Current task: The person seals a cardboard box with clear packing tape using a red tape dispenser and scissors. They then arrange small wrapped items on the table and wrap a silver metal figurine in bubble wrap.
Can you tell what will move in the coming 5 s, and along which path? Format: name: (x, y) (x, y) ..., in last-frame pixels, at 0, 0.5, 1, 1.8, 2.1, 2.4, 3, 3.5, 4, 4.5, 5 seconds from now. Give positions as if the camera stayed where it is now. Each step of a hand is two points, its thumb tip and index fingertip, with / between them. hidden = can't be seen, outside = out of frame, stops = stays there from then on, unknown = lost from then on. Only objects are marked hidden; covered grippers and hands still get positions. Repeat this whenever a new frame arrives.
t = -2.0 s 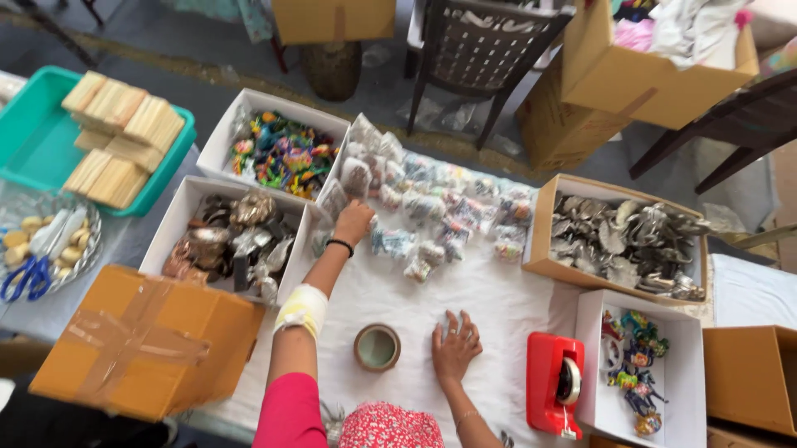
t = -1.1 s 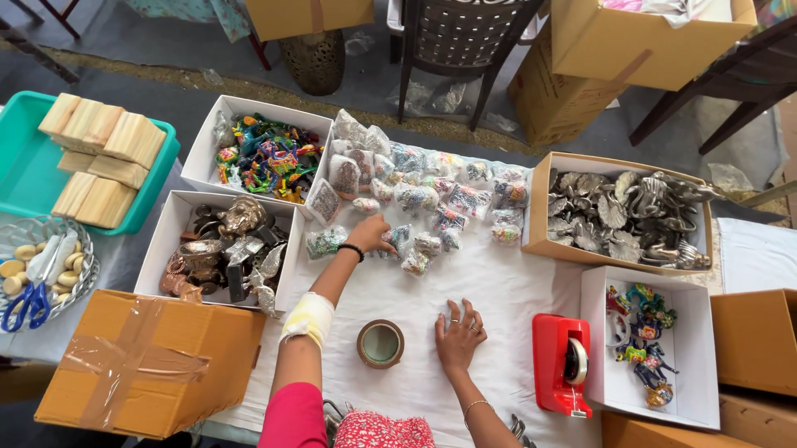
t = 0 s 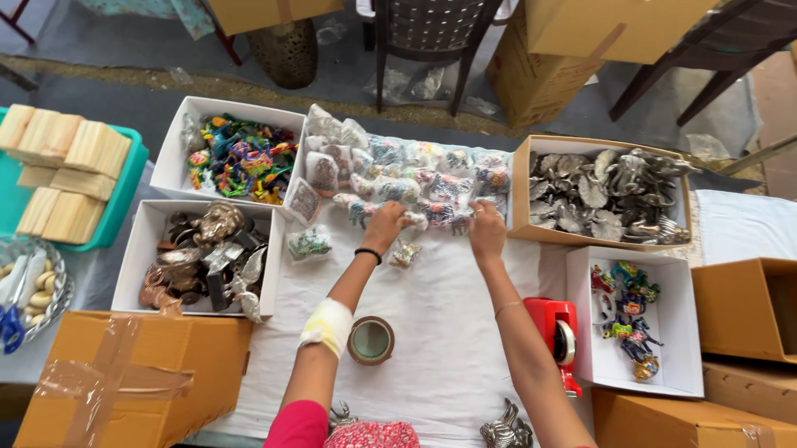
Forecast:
clear bubble wrap sheet: hidden hidden hidden hidden hidden hidden hidden hidden hidden outside (475, 303)
wrapped green elephant figurine: (308, 244) (317, 234) (327, 222) (329, 216) stops
small bubble-wrapped bundle: (403, 254) (401, 262) (389, 245) (368, 216) (342, 221) (298, 222) (311, 259) stops
left hand: (407, 221)/(407, 212) (340, 253)/(320, 218) (319, 233)/(321, 211) (334, 232)/(330, 231) (335, 229)/(331, 233) (313, 257)/(315, 255) (298, 267)/(301, 266) (298, 304)/(302, 304) (275, 339)/(278, 337) (273, 341)/(277, 338) (396, 325)/(408, 289)
right hand: (466, 218)/(465, 206) (399, 274)/(395, 244) (387, 262)/(390, 231) (364, 234)/(373, 205) (338, 232)/(348, 206) (302, 232)/(295, 209) (393, 250)/(392, 241) (791, 382)/outside outside outside (543, 352)/(550, 327)

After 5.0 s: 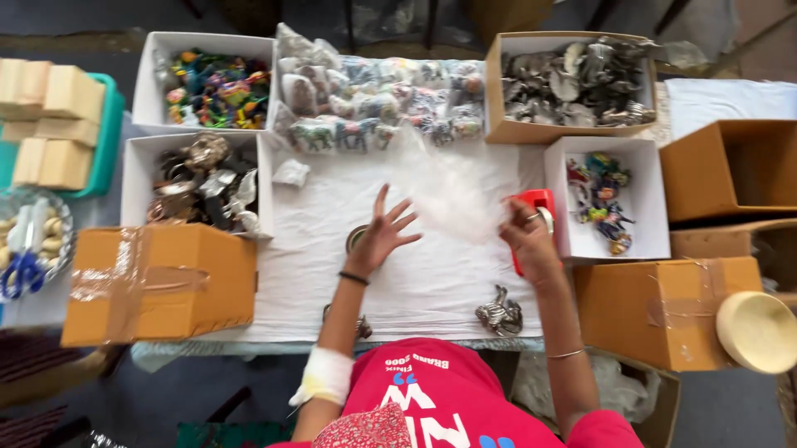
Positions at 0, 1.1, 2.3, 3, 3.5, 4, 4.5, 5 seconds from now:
clear bubble wrap sheet: (448, 189) (425, 278) (480, 237) (386, 216) (492, 231) (463, 234) (442, 235) (317, 252)
clear bubble wrap piece: hidden hidden hidden hidden hidden hidden (548, 226) (542, 194)
left hand: (376, 213)/(387, 187) (412, 261)/(414, 244) (417, 223)/(424, 214) (369, 213)/(372, 207) (507, 260)/(506, 246) (468, 266)/(448, 259) (360, 223)/(363, 220) (319, 250)/(331, 237)
right hand: (511, 224)/(516, 202) (524, 230)/(514, 227) (569, 257)/(575, 251) outside (679, 219)/(698, 204) (481, 249)/(488, 237) (548, 229)/(552, 225) (575, 215)/(579, 207)

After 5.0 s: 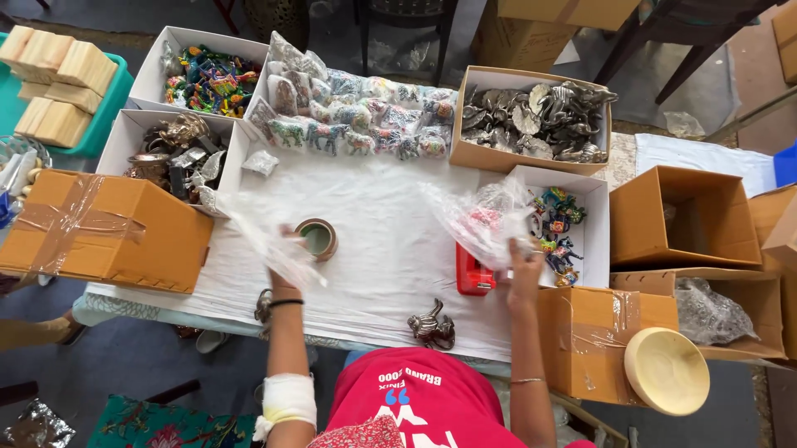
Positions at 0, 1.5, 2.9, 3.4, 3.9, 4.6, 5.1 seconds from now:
brown packing tape roll: (315, 239) (315, 239) (61, 192) (31, 182) stops
clear bubble wrap sheet: (268, 239) (390, 186) (354, 267) (355, 222) (362, 219) (347, 222) (336, 220)
clear bubble wrap piece: (483, 218) (704, 302) hidden hidden hidden hidden hidden
left hand: (269, 237)/(284, 228) (374, 205)/(376, 196) (356, 277)/(365, 273) (339, 253)/(341, 237) (354, 257)/(365, 239) (301, 214)/(289, 207) (283, 237)/(277, 239)
right hand: (509, 241)/(517, 235) (701, 325)/(700, 304) (119, 221)/(83, 220) (241, 254)/(243, 249) (458, 284)/(447, 221) (389, 248)/(388, 250) (394, 250)/(395, 254)

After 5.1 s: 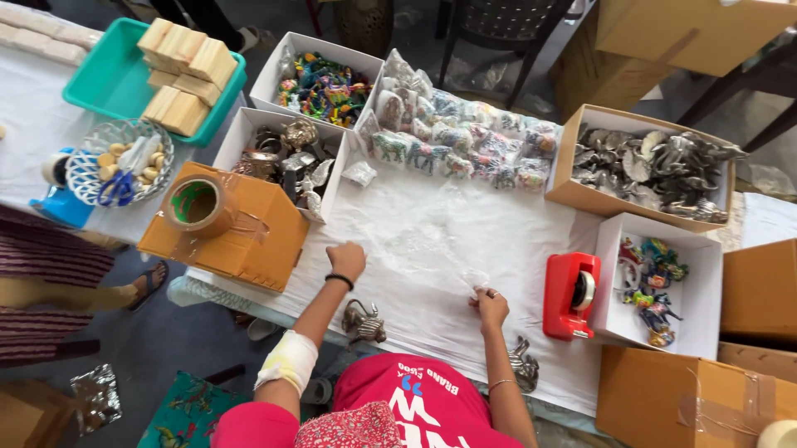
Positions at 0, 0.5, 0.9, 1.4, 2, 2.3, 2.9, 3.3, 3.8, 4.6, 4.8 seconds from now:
clear bubble wrap sheet: (417, 246) (440, 262) (437, 263) (426, 257) (417, 257) (425, 265) (456, 262) stops
left hand: (363, 258)/(357, 259) (439, 284)/(434, 251) (433, 279)/(426, 249) (418, 254)/(420, 240) (441, 284)/(441, 258) (453, 324)/(451, 293) (443, 327)/(443, 321) (430, 339)/(434, 337) (437, 346)/(434, 343) (448, 277)/(449, 252) (438, 269)/(437, 246)
right hand: (476, 285)/(475, 289) (473, 287)/(487, 287) (415, 275)/(417, 255) (452, 286)/(448, 264) (432, 282)/(429, 276) (437, 265)/(436, 243) (473, 263)/(491, 244) (468, 266)/(485, 249) (469, 265)/(486, 247) (491, 274)/(509, 256) (502, 267)/(526, 253)

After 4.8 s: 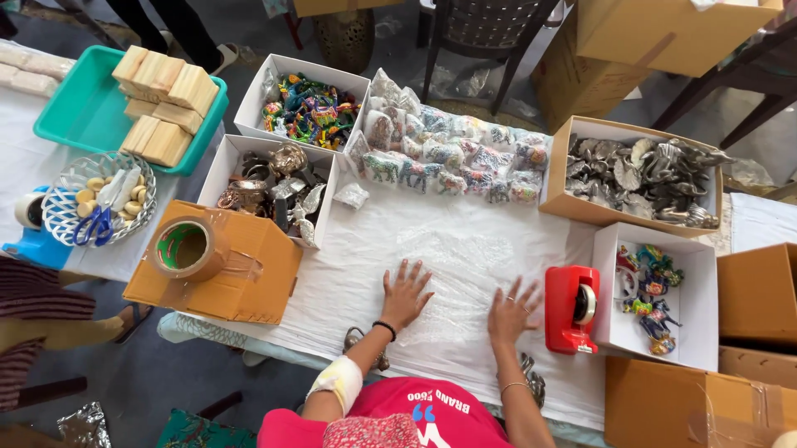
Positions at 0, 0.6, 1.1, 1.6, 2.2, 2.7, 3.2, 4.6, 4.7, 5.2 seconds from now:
silver eagle figurine: (305, 213) (305, 213) (305, 213) (305, 213) (303, 163) (449, 271) (465, 305) (468, 301) (468, 301) (458, 298)
left hand: (433, 293)/(431, 269) (437, 328)/(435, 299) (456, 330)/(457, 303) (329, 185)/(298, 163) (298, 157)/(285, 163) (453, 280)/(451, 276) (465, 312)/(463, 302) (455, 338)/(444, 298) (436, 360)/(439, 316) (428, 350)/(439, 349)
right hand: (498, 288)/(520, 274) (467, 303)/(482, 281) (458, 289)/(463, 270) (457, 300)/(466, 279) (455, 296)/(462, 274) (457, 303)/(472, 281) (480, 337)/(497, 314) (489, 376)/(488, 348) (483, 382)/(492, 347) (446, 310)/(452, 297)

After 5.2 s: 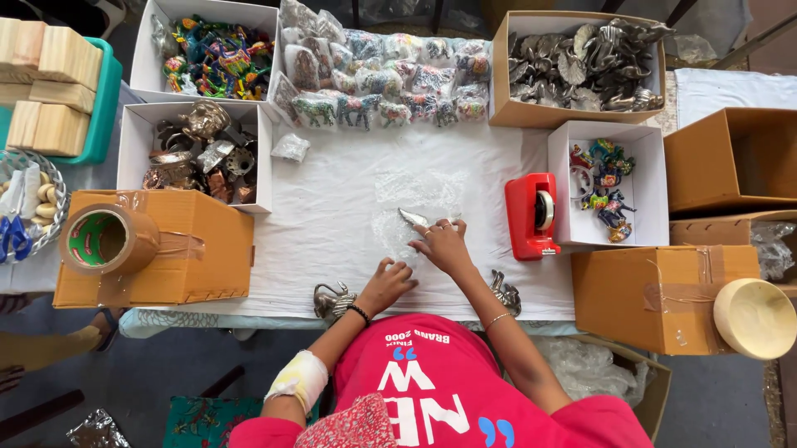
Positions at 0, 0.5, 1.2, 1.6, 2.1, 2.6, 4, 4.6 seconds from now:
left hand: (404, 284)/(415, 280) (393, 293)/(408, 288) (381, 270)/(384, 263) (377, 228)/(380, 232) (373, 215)/(379, 221) (366, 213)/(370, 213) (414, 227)/(436, 183) (416, 250)/(414, 238)
right hand: (413, 243)/(417, 227) (429, 256)/(428, 243) (472, 261)/(471, 255) (456, 249)/(462, 233) (469, 220)/(466, 226) (480, 220)/(487, 219) (438, 230)/(444, 197) (442, 253)/(436, 245)

